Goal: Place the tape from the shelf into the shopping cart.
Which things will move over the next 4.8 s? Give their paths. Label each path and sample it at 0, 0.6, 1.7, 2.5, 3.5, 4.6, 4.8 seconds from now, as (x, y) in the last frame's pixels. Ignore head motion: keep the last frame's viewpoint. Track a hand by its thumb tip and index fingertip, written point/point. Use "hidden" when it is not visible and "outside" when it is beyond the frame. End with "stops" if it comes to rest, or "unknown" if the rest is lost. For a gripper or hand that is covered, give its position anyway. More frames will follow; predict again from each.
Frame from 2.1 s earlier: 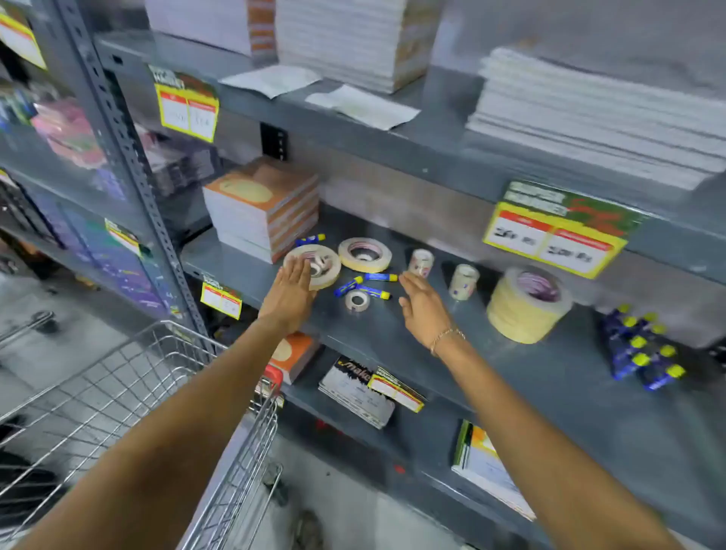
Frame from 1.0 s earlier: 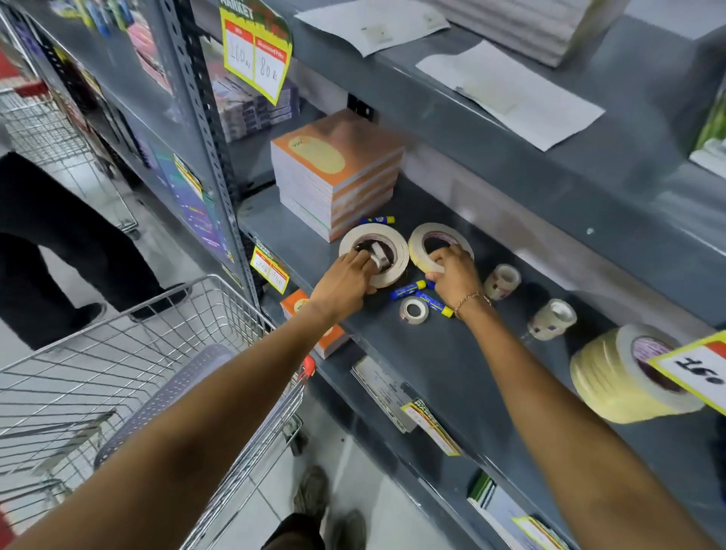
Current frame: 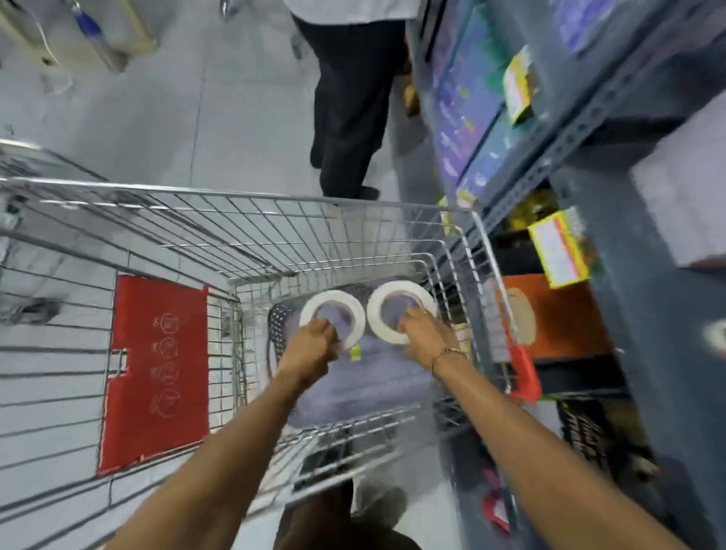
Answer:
small tape roll: hidden hidden outside outside hidden (382, 375) (381, 376)
small tape roll: hidden hidden outside outside (455, 326) (403, 369) (403, 369)
left hand: (330, 354)/(330, 340) (337, 351)/(337, 337) outside outside (413, 311)/(423, 301) (379, 347)/(382, 334) (459, 310)/(467, 308)
right hand: (409, 332)/(402, 319) (396, 327)/(393, 322) outside outside (456, 324)/(449, 316) (430, 344)/(426, 332) (515, 365)/(500, 349)

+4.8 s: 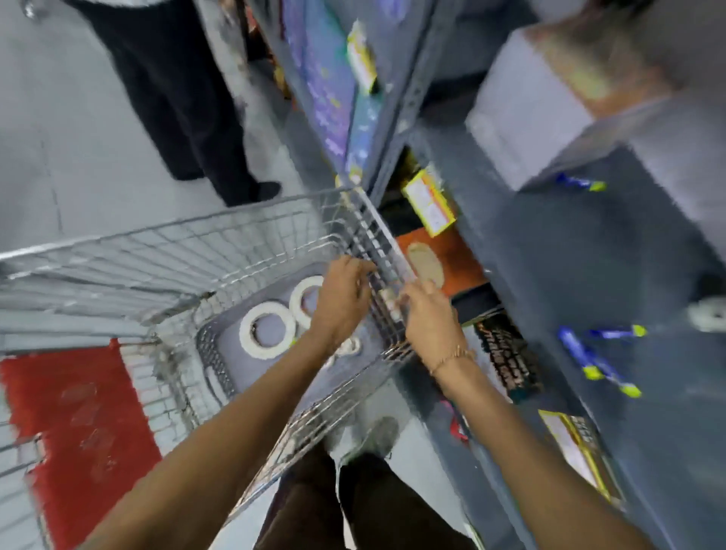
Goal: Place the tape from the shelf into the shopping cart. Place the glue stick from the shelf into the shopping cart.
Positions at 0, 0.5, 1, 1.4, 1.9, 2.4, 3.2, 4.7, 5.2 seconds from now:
blue glue stick with yellow cap: (617, 332) (617, 332) (617, 332) (667, 305) (465, 256) (224, 388) (245, 407) stops
blue glue stick with yellow cap: (616, 378) (614, 375) (613, 374) (678, 371) (527, 270) (250, 378) (258, 407) stops
blue glue stick with yellow cap: (580, 354) (580, 354) (580, 354) (580, 354) (580, 354) (580, 354) (580, 354) (419, 250) (284, 372)
blue glue stick with yellow cap: (581, 183) (581, 183) (581, 183) (581, 183) (581, 183) (581, 183) (581, 183) (374, 253) (260, 381)
left hand: (361, 279)/(368, 275) (581, 373)/(592, 346) (567, 355)/(578, 347) (621, 304)/(630, 290) (458, 256)/(456, 243) (237, 386)/(233, 395) (301, 314)/(298, 326) (367, 254)/(376, 234) (265, 376)/(255, 367)
right hand: (416, 309)/(402, 301) (646, 399)/(647, 379) (626, 391)/(626, 377) (689, 382)/(691, 370) (542, 242)/(543, 248) (247, 376)/(251, 372) (313, 311)/(315, 327) (417, 254)/(418, 252) (274, 373)/(288, 360)

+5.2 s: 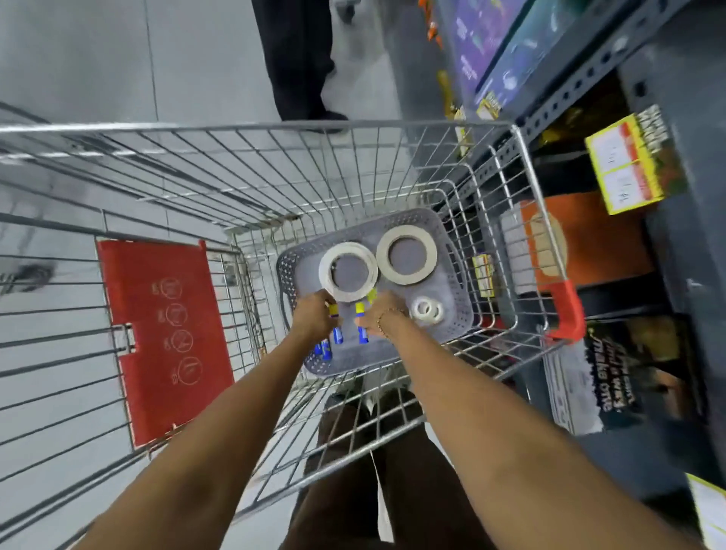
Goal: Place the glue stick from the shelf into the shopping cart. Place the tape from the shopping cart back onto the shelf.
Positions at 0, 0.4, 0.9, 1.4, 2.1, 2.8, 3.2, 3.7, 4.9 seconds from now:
large white tape roll: (348, 271) (348, 271) (348, 271) (348, 271) (348, 271) (347, 268) (394, 213) outside hidden
large cream tape roll: (406, 254) (406, 254) (406, 254) (406, 254) (406, 254) (405, 254) (494, 229) outside outside
blue glue stick with yellow cap: (362, 323) (341, 339) (336, 332) (336, 332) (336, 332) hidden hidden hidden hidden
blue glue stick with yellow cap: (336, 325) (329, 342) (329, 335) (329, 335) (329, 335) hidden hidden hidden hidden
left hand: (342, 322)/(332, 308) (326, 332)/(320, 326) (392, 311)/(397, 293) (412, 319)/(399, 300) (388, 312)/(388, 304) (350, 293)/(357, 283) (392, 260)/(397, 256) outside outside
right hand: (351, 321)/(367, 310) (348, 327)/(353, 317) (427, 295)/(428, 281) (422, 311)/(417, 288) (433, 312)/(426, 294) (418, 273)/(409, 269) (472, 278)/(473, 256) outside outside

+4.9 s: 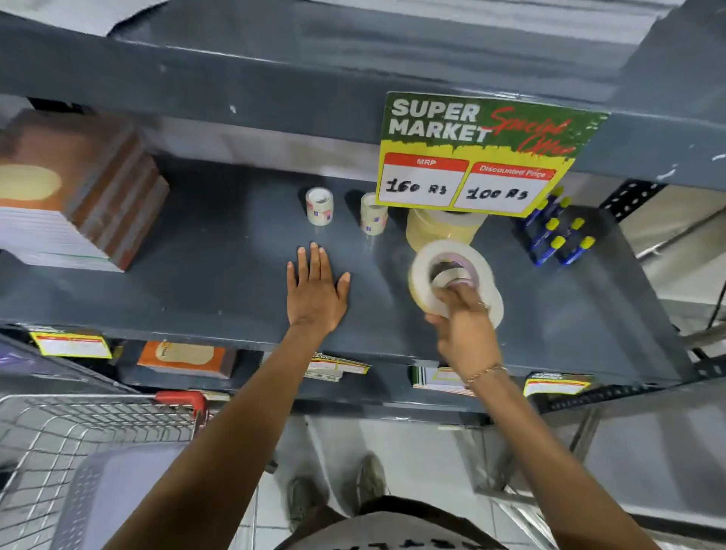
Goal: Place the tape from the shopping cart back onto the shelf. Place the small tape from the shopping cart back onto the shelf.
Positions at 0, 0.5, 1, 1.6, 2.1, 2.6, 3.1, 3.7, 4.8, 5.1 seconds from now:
large white tape roll: (482, 308) (482, 308) (469, 312) (551, 208) (499, 202) (495, 203) (493, 203) hidden hidden hidden
large cream tape roll: (450, 277) (468, 295) (470, 296) (503, 184) (466, 179) (465, 182) (462, 181) (461, 194) stops
left hand: (343, 274)/(318, 249) (345, 273)/(318, 247) (346, 274)/(319, 248) (384, 280)/(341, 251) (385, 279)/(341, 250) (384, 279)/(341, 250) (384, 279)/(341, 250) (343, 278)/(301, 244) (194, 504)/(183, 497) (150, 535)/(136, 522)
right hand: (444, 328)/(435, 295) (455, 332)/(453, 308) (456, 332)/(462, 313) (497, 218)/(493, 198) (459, 209)/(453, 194) (456, 224)/(450, 197) (448, 227)/(448, 209) (362, 231)/(358, 215) (164, 497)/(169, 473) (151, 493)/(143, 473)

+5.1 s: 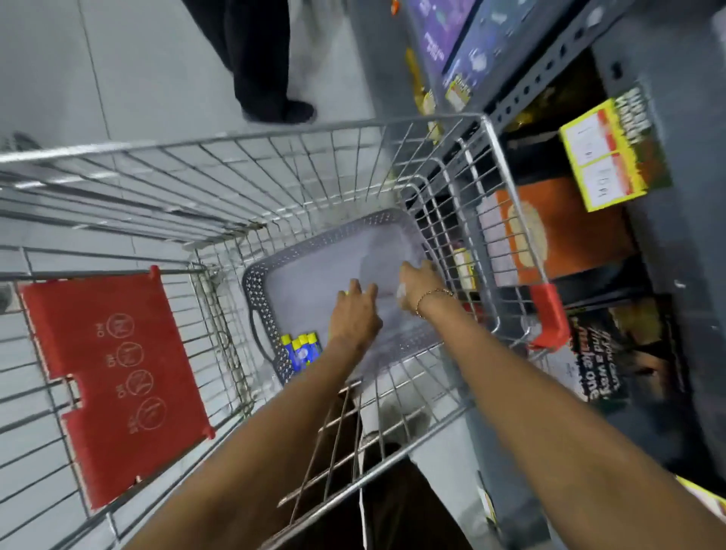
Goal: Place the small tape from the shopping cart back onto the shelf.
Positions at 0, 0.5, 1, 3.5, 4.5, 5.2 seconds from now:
small tape roll: hidden (707, 335) hidden outside outside outside
left hand: (370, 316)/(372, 294) outside outside outside outside outside
right hand: (401, 295)/(407, 271) outside outside outside outside outside

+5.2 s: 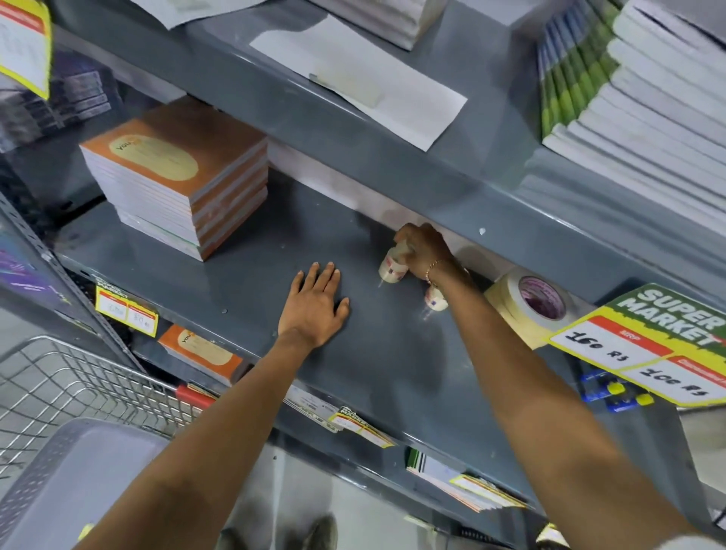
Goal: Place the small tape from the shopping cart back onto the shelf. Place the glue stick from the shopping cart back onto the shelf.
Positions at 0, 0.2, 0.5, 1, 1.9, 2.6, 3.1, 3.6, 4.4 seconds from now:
blue glue stick with yellow cap: hidden hidden hidden outside outside (85, 455) (621, 436) (669, 440) (680, 455)
blue glue stick with yellow cap: hidden hidden hidden outside outside (53, 447) (590, 412) (646, 433) (643, 437)
left hand: (345, 297)/(335, 268) (345, 297)/(335, 269) (346, 298)/(336, 269) outside outside (112, 423)/(108, 420) (571, 419)/(562, 407) (608, 430)/(606, 420) (414, 397)/(407, 386)
right hand: (405, 262)/(411, 253) (391, 260)/(394, 244) (386, 268)/(389, 240) (88, 417)/(96, 415) outside (137, 453)/(116, 437) (583, 438)/(591, 427) (629, 437)/(632, 427) (422, 430)/(426, 431)

